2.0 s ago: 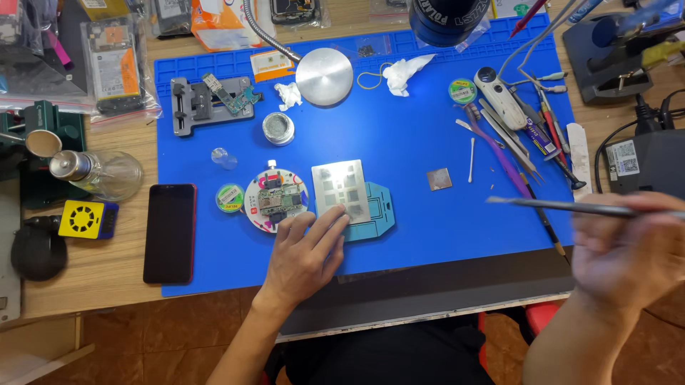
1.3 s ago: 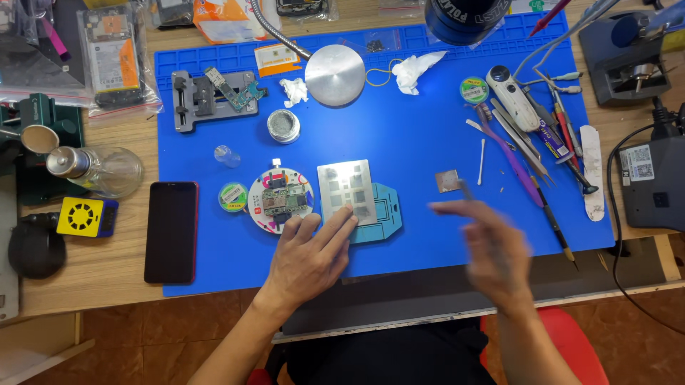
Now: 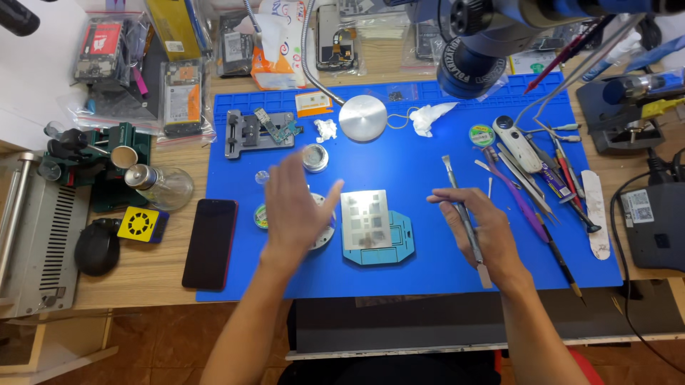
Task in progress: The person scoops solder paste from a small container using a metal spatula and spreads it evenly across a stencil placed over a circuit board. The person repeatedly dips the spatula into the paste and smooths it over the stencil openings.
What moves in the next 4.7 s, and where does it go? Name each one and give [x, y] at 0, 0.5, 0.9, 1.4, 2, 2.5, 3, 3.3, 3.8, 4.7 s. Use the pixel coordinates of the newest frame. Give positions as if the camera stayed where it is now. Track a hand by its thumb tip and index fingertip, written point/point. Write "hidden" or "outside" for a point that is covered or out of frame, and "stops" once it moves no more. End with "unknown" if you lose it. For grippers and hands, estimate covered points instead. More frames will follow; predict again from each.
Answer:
double-ended metal spatula: [467, 222] [511, 244] [496, 247] [472, 261] [469, 257] [475, 259] [469, 257] [467, 254] [475, 268] [467, 269]
small solder paste jar: [314, 157] [344, 180] [376, 224] [376, 229] [374, 230] [376, 230] [381, 230] stops
left hand: [338, 180]/[310, 157] [355, 204]/[338, 170] [384, 241]/[373, 201] [384, 242]/[372, 206] [386, 245]/[373, 213] [385, 244]/[372, 207] [389, 244]/[377, 207] [389, 246]/[381, 209] [387, 254]/[383, 212] [377, 255]/[376, 210]
right hand: [442, 204]/[434, 194] [456, 217]/[454, 200] [427, 234]/[425, 226] [413, 237]/[413, 226] [412, 243]/[407, 231] [411, 241]/[407, 233] [408, 240]/[408, 231] [406, 238]/[406, 232] [408, 248]/[407, 242] [407, 251]/[402, 247]

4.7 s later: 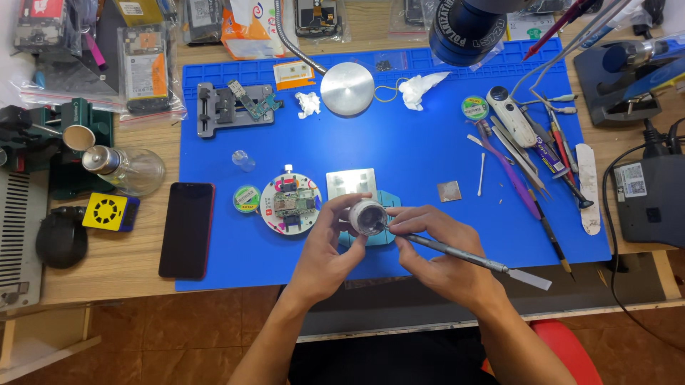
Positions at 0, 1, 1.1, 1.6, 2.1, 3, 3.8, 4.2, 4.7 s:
double-ended metal spatula: [460, 253] [466, 244] [464, 242] [454, 243] [456, 236] [457, 231] [456, 225] [456, 222] [458, 214]
left hand: [365, 239]/[364, 191] [378, 244]/[369, 196] [378, 244]/[371, 197] [372, 240]/[369, 195] stops

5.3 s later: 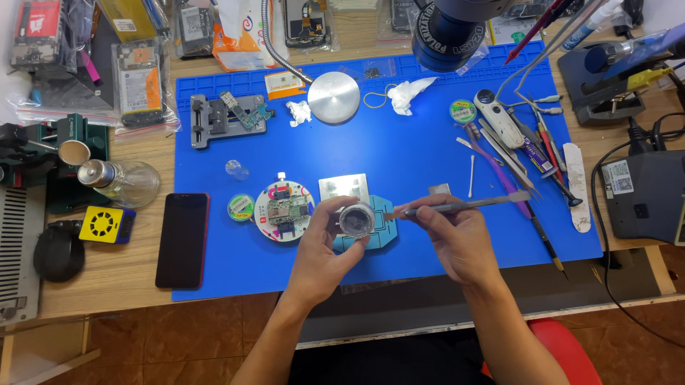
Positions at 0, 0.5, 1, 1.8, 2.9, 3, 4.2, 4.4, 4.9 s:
double-ended metal spatula: [458, 206] [512, 210] [521, 226] [548, 222] [476, 279] [429, 279] [522, 233] [517, 227] [478, 247]
small solder paste jar: [355, 220] [358, 187] [388, 141] stops
straight metal tweezers: [506, 158] [506, 158] [506, 158] [506, 158] [424, 240] [357, 240] [484, 183] stops
left hand: [366, 240]/[357, 197] [363, 206]/[356, 166] [393, 161]/[385, 129] [379, 199]/[385, 187] [380, 253]/[375, 215] [358, 247]/[359, 226] [343, 243]/[350, 226] [340, 245]/[349, 226] [350, 261]/[353, 224]
right hand: [417, 209]/[411, 205] [471, 199]/[465, 190] [482, 203]/[483, 195] [536, 193]/[543, 188] [440, 254]/[447, 264] [399, 257]/[404, 264] [510, 205]/[510, 202] [506, 204]/[505, 200] [454, 222]/[442, 202]

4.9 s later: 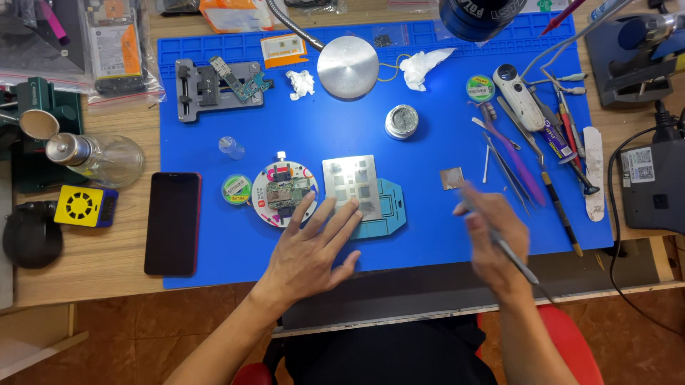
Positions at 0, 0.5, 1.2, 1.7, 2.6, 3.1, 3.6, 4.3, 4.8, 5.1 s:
double-ended metal spatula: [498, 241] [445, 228] [440, 203] [438, 206] [439, 206] [441, 205] [446, 204] [444, 205] [434, 209] [433, 208]
right hand: [472, 213]/[460, 190] [399, 222]/[397, 215] [395, 208]/[393, 203] [392, 208]/[391, 205] [394, 207]/[392, 205] [395, 208]/[394, 205] [398, 209]/[396, 207] [396, 209]/[394, 206] [387, 209]/[385, 209] [388, 208]/[386, 208]

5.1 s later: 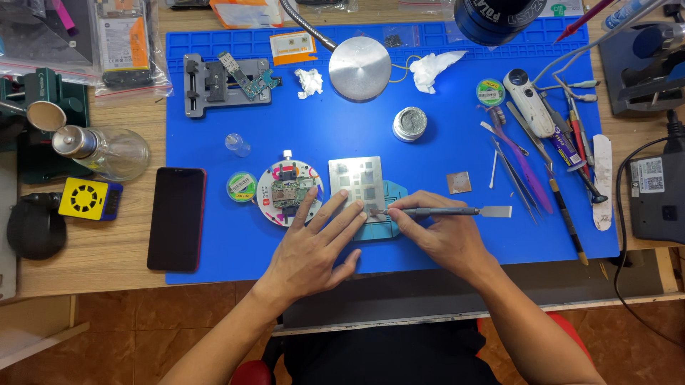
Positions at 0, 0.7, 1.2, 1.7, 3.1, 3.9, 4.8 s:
double-ended metal spatula: [438, 212] [448, 211] [440, 214] [445, 216] [454, 213] [444, 210] [450, 214]

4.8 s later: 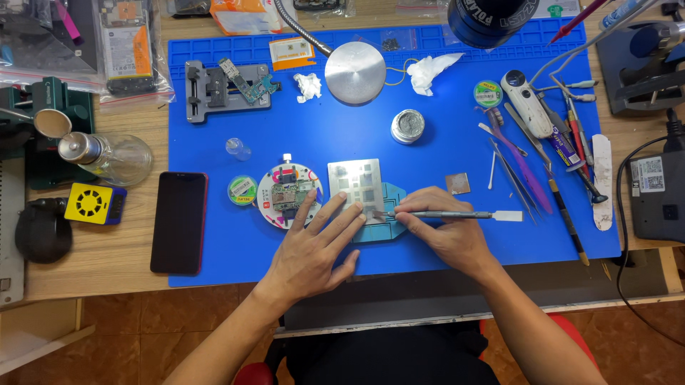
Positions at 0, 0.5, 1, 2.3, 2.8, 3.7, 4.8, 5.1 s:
double-ended metal spatula: [447, 215] [454, 214] [452, 212] [479, 235] [456, 229] [446, 220] [449, 218] [453, 217]
right hand: [399, 213]/[397, 211] [403, 213]/[402, 211] [402, 212]/[401, 211] [443, 207]/[433, 191] [436, 229]/[422, 206] [416, 224]/[390, 214] [413, 227]/[391, 218] [421, 225]/[392, 217]

